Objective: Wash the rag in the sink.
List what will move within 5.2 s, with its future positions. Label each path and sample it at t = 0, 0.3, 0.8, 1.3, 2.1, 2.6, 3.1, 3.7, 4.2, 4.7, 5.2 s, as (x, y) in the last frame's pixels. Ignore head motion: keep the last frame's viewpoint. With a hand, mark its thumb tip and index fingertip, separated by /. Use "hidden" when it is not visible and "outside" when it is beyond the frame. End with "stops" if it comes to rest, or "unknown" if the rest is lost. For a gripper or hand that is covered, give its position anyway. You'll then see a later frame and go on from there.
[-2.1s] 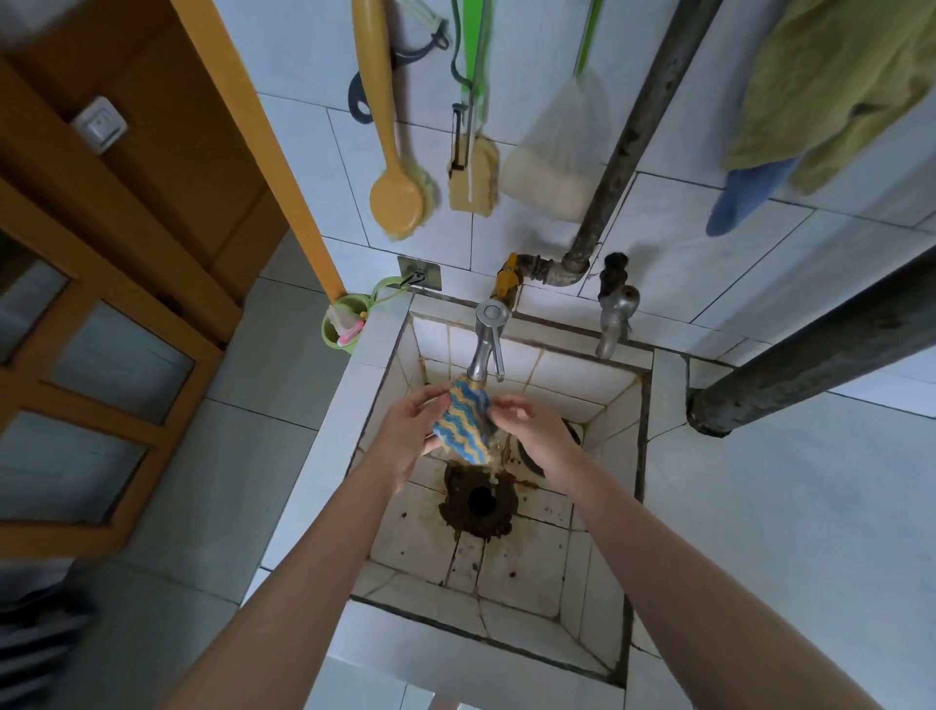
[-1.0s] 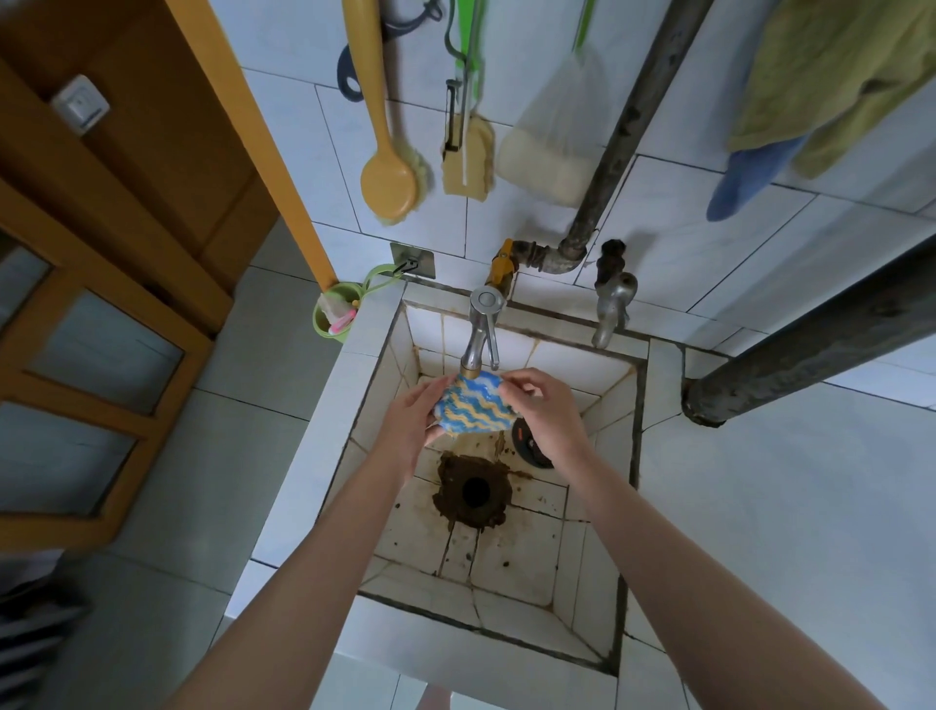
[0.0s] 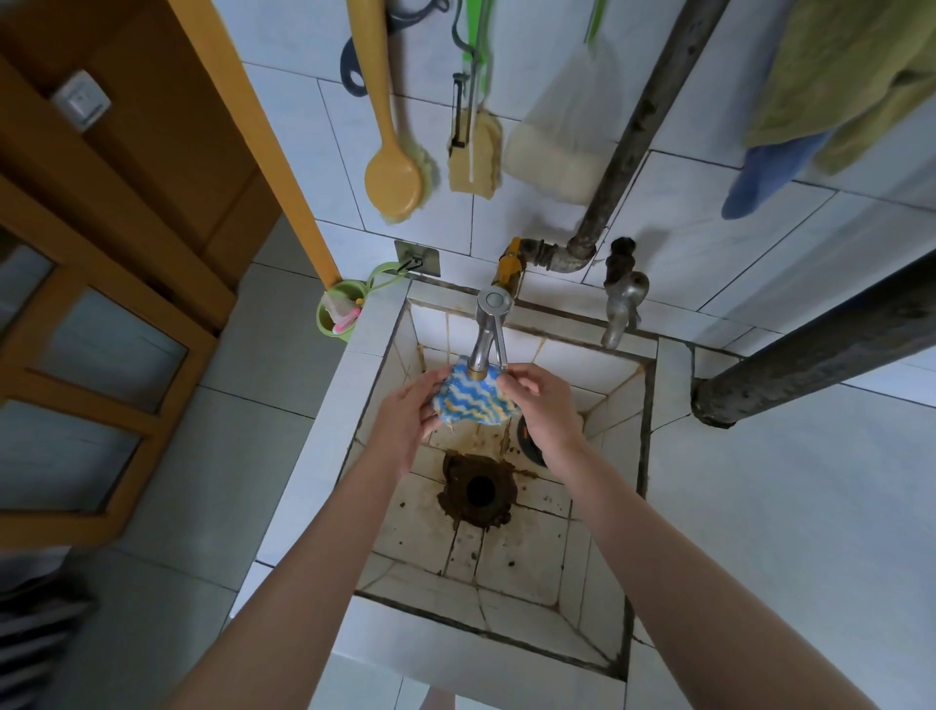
blue and white wavy-striped rag: (472, 394) (491, 393) (493, 386) (463, 390) (445, 384) (452, 381) (461, 379) (460, 383) (437, 392) (441, 386) (472, 388)
left hand: (434, 376)/(456, 373) (451, 369)/(473, 374) (454, 365)/(476, 361) (441, 383)/(438, 365) (424, 376)/(422, 358) (425, 374)/(423, 357) (437, 372)/(432, 356) (431, 376)/(426, 361) (406, 386)/(403, 368) (416, 383)/(413, 365) (437, 383)/(441, 367)
right hand: (498, 377)/(494, 375) (520, 375)/(515, 370) (520, 368)/(517, 364) (489, 369)/(482, 370) (473, 373)/(473, 373) (473, 381)/(480, 372) (477, 383)/(488, 370) (478, 388)/(485, 370) (469, 386)/(469, 382) (478, 387)/(477, 375) (510, 373)/(508, 366)

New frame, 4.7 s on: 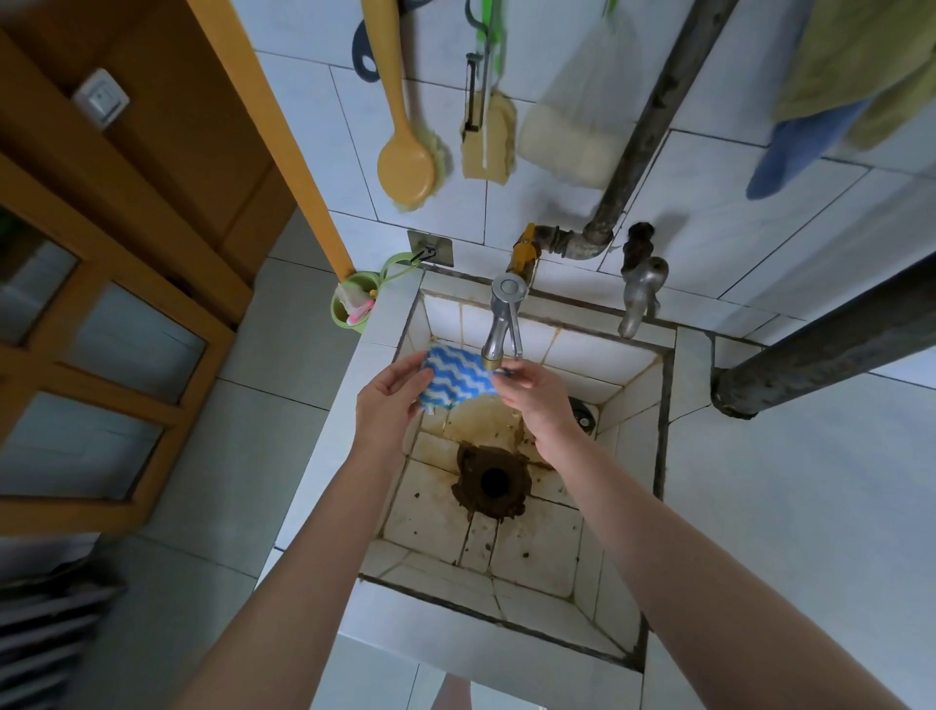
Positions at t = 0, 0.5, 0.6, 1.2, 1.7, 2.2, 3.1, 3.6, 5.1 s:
blue and white wavy-striped rag: (455, 376) (486, 378) (493, 376) (508, 388) (504, 382) (475, 398) (480, 395) (479, 396) (491, 397)
left hand: (430, 373)/(427, 354) (451, 372)/(455, 357) (454, 366)/(465, 356) (484, 372)/(488, 360) (466, 376)/(472, 364) (466, 385)/(467, 374) (464, 378)/(461, 367) (463, 379)/(464, 367) (477, 379)/(478, 366)
right hand: (493, 377)/(491, 365) (524, 362)/(522, 356) (533, 361)/(532, 354) (512, 371)/(519, 372) (505, 373)/(509, 360) (478, 407)/(472, 391) (494, 376)/(502, 370) (496, 375)/(502, 370) (510, 371)/(510, 369)

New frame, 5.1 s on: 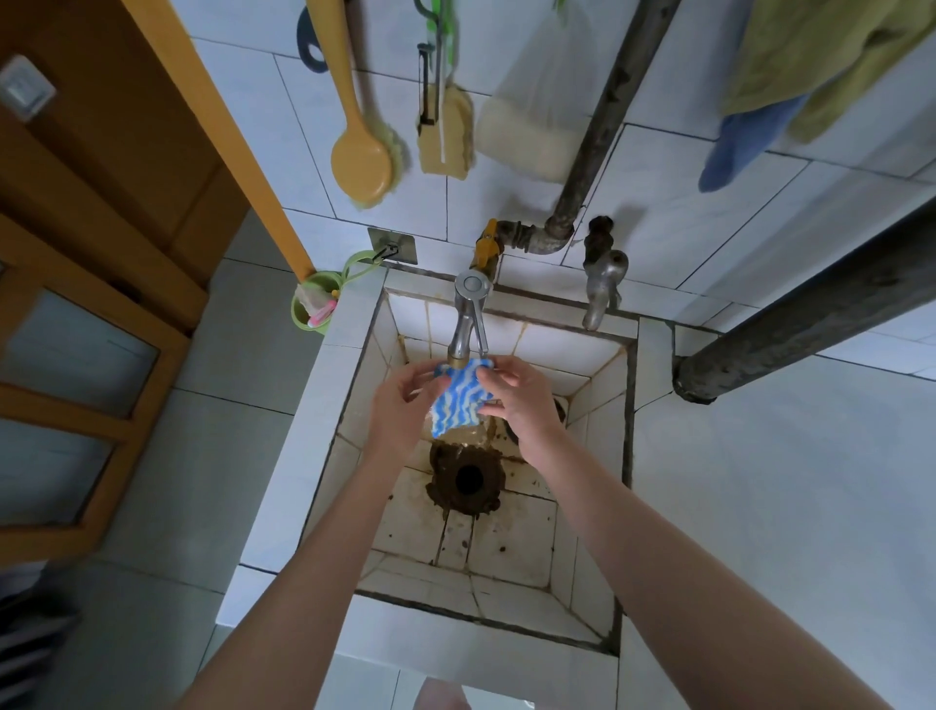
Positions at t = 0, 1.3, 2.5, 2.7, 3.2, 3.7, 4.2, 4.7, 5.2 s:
blue and white wavy-striped rag: (461, 395) (480, 370) (452, 375) (451, 390) (445, 396) (445, 391) (454, 399) (453, 396) (444, 388)
left hand: (445, 378)/(445, 365) (443, 370)/(450, 357) (418, 380)/(418, 356) (427, 378)/(435, 367) (431, 382)/(435, 376) (412, 379)/(427, 373) (419, 381)/(419, 375) (411, 393)/(424, 371) (428, 395)/(432, 378)
right hand: (479, 368)/(478, 366) (513, 352)/(514, 346) (480, 357)/(481, 351) (459, 367)/(468, 360) (447, 395)/(456, 378) (442, 405)/(452, 390) (492, 387)/(481, 385) (488, 383)/(475, 382) (452, 388)/(447, 378)

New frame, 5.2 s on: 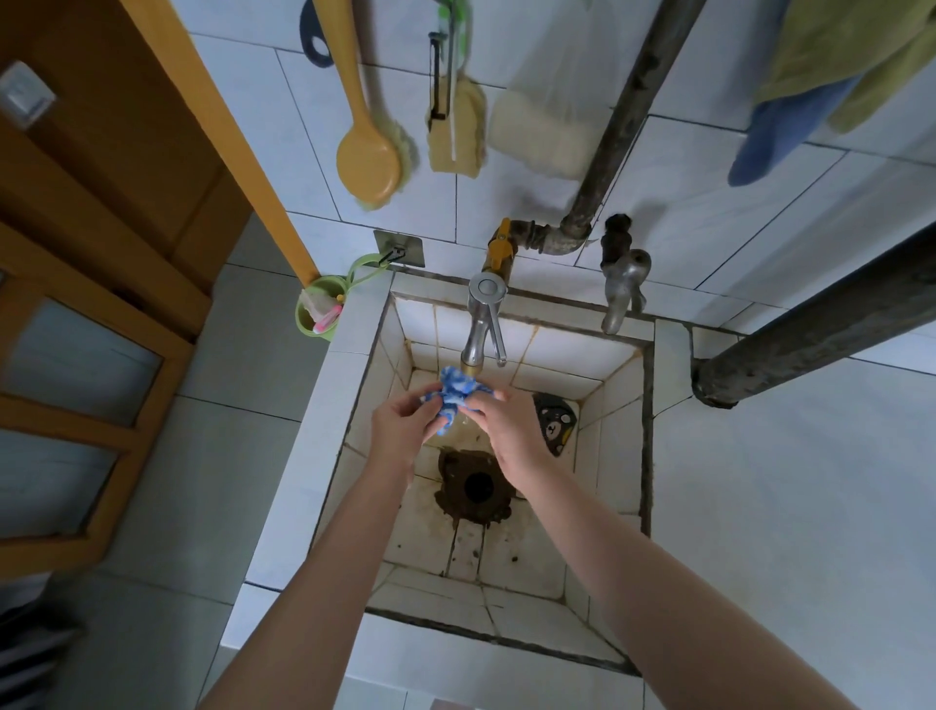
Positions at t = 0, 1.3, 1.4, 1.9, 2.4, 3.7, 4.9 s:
left hand: (438, 404)/(442, 385) (441, 398)/(444, 374) (449, 405)/(451, 381) (457, 405)/(452, 380) (460, 408)/(456, 379) (435, 387)/(441, 383) (454, 403)/(453, 383)
right hand: (464, 395)/(459, 385) (447, 383)/(429, 369) (451, 388)/(437, 372) (452, 373)/(435, 379) (456, 373)/(442, 379) (467, 370)/(458, 374) (486, 364)/(472, 373)

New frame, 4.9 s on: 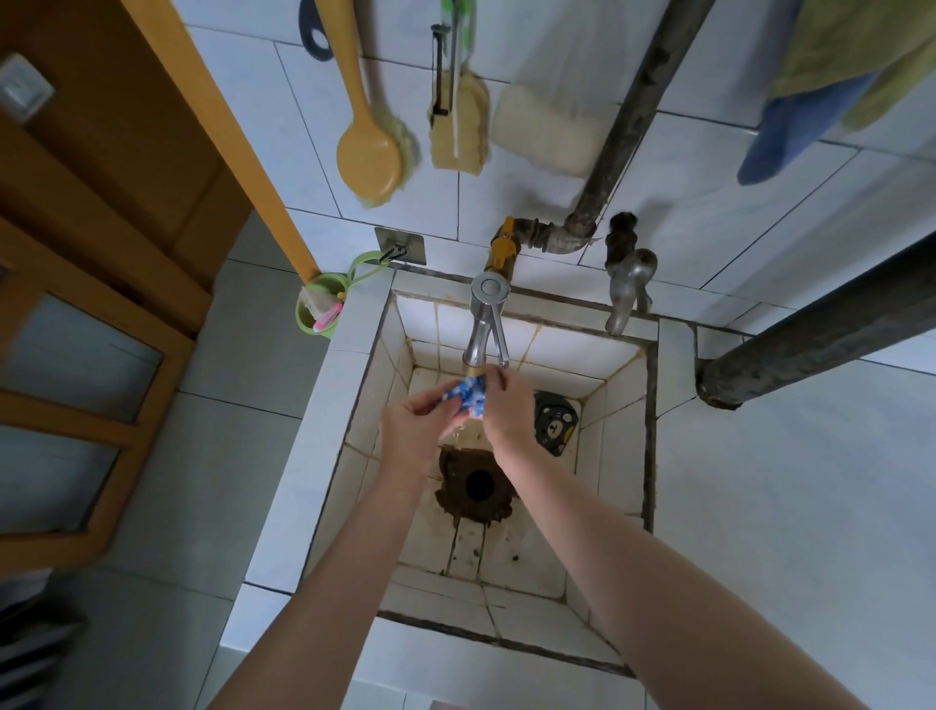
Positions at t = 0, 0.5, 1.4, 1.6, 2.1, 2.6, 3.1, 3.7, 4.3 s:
blue and white wavy-striped rag: (468, 395) (464, 392) (457, 395) (452, 392) (441, 386) (442, 394) (459, 394) (456, 393) (451, 387)
left hand: (456, 403)/(454, 382) (453, 401)/(449, 382) (447, 406)/(448, 383) (427, 395)/(428, 382) (451, 395)/(451, 375) (435, 395)/(437, 380) (447, 400)/(451, 383) (448, 399)/(452, 376) (441, 391)/(445, 367)
right hand: (488, 364)/(473, 372) (485, 364)/(466, 379) (471, 365)/(460, 374) (464, 374)/(460, 373) (453, 383)/(439, 387) (447, 397)/(431, 379) (475, 373)/(471, 373) (480, 365)/(466, 370) (462, 377)/(451, 384)

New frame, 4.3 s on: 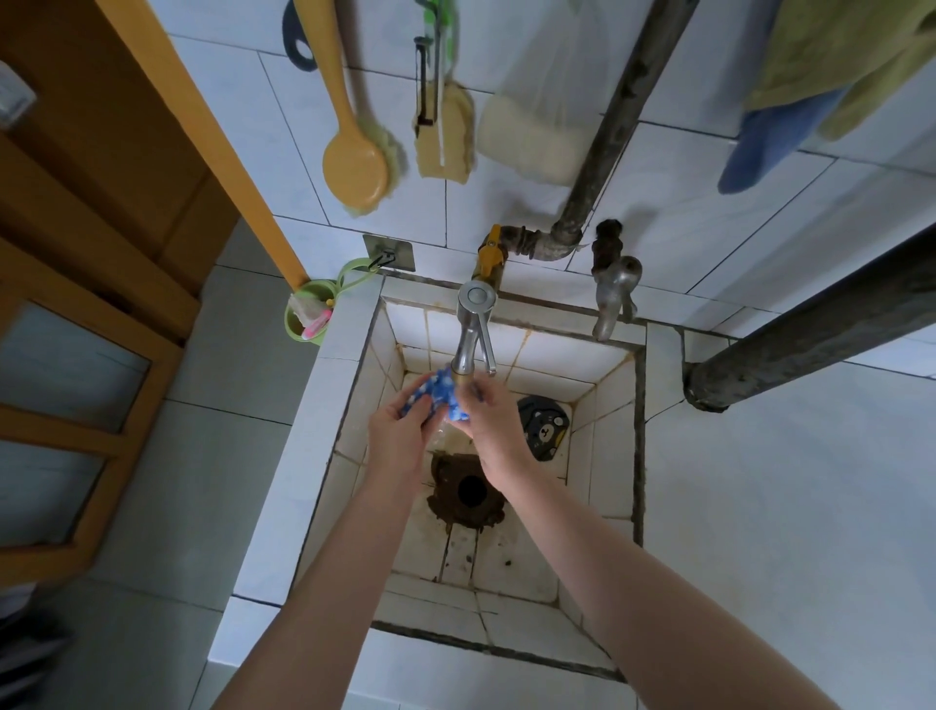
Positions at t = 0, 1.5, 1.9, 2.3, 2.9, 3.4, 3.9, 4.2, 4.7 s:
blue and white wavy-striped rag: (440, 394) (444, 415) (450, 410) (442, 410) (447, 403) (441, 401) (441, 411) (449, 403) (443, 401)
left hand: (430, 399)/(434, 374) (430, 417)/(434, 396) (445, 422)/(453, 399) (435, 419)/(439, 398) (438, 412)/(444, 390) (436, 410)/(443, 393) (437, 418)/(441, 395) (439, 411)/(447, 389) (433, 408)/(437, 384)
right hand: (451, 384)/(441, 391) (441, 393)/(451, 395) (460, 368)/(448, 380) (455, 392)/(437, 390) (464, 386)/(455, 385) (459, 377)/(451, 389) (454, 385)/(438, 388) (470, 377)/(458, 373) (464, 381)/(450, 386)

